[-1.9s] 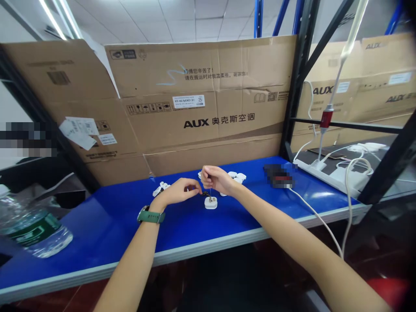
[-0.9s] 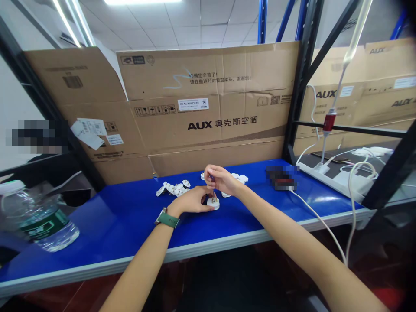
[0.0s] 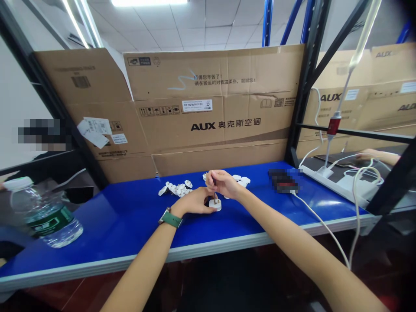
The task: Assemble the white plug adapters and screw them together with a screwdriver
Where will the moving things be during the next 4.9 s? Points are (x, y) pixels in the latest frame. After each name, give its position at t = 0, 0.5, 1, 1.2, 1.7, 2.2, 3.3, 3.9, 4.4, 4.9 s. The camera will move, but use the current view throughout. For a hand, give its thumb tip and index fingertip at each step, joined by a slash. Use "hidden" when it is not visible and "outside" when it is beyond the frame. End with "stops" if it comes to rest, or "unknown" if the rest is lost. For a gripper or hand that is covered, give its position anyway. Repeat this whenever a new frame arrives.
right hand: (212, 173)/(214, 183) (213, 173)/(212, 183) (213, 174)/(212, 185) (213, 174)/(213, 185) (213, 175)/(213, 185) (212, 174)/(215, 185) (211, 174)/(210, 181) (210, 174)/(212, 178) (211, 171)/(212, 175) (212, 167)/(206, 174)

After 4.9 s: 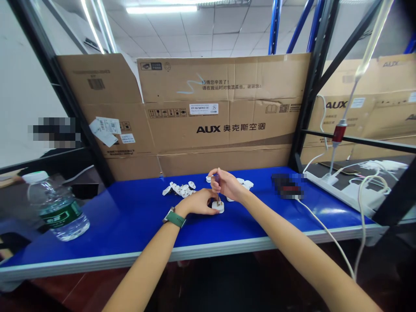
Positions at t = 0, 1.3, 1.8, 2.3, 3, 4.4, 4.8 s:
small red-handled screwdriver: (218, 186) (223, 180) (224, 179) (227, 176) hidden hidden hidden
white plug adapter: (218, 207) (217, 208) (217, 208) (218, 207) (209, 180) (217, 192) (222, 192)
left hand: (219, 213)/(220, 206) (217, 194)/(216, 195) (211, 196)/(212, 195) (220, 217)/(220, 205) (212, 185)/(210, 177) (203, 193)/(200, 189) (196, 192)/(193, 187)
right hand: (217, 169)/(211, 176) (232, 160)/(232, 168) (231, 160)/(231, 168) (223, 164)/(223, 170) (213, 184)/(212, 181) (217, 194)/(213, 189) (224, 194)/(219, 191)

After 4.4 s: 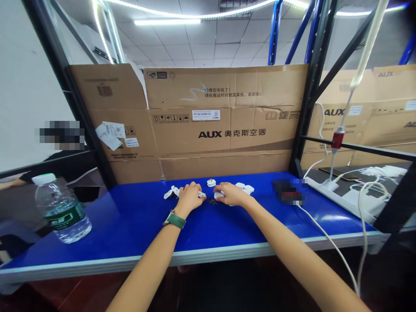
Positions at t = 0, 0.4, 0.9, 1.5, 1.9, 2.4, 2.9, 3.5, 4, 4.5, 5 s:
white plug adapter: (211, 183) (211, 183) (211, 183) (209, 183) (209, 187) (215, 211) stops
left hand: (204, 197)/(201, 193) (197, 196)/(195, 191) (198, 194)/(196, 187) (196, 189)/(203, 186) (197, 186)/(203, 184) (207, 191)/(212, 192) (213, 211)/(221, 205) (220, 220)/(221, 208) stops
right hand: (218, 199)/(214, 193) (225, 199)/(220, 195) (221, 188)/(219, 187) (207, 183)/(213, 179) (211, 191)/(208, 181) (222, 194)/(214, 191) (219, 177)/(215, 172) (215, 185)/(210, 183) (216, 184)/(213, 184) (212, 188)/(210, 185) (214, 187)/(210, 185)

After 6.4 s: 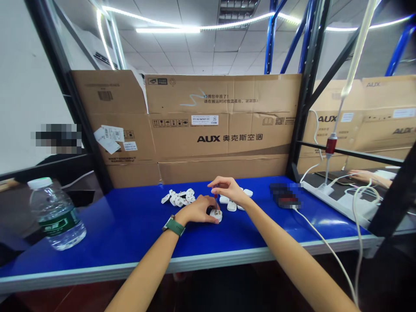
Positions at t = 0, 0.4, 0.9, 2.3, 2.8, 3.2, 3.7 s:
small red-handled screwdriver: (216, 196) (216, 196) (216, 194) (221, 185) (223, 184) (224, 185) (223, 189)
left hand: (219, 224)/(219, 212) (219, 224)/(219, 212) (219, 224)/(219, 213) (217, 201)/(216, 202) (211, 203)/(212, 204) (213, 203)/(214, 203) (219, 223)/(221, 214)
right hand: (213, 191)/(209, 186) (213, 189)/(210, 187) (212, 191)/(209, 183) (221, 176)/(222, 173) (221, 175)/(221, 172) (221, 176)/(220, 173) (220, 184)/(216, 186)

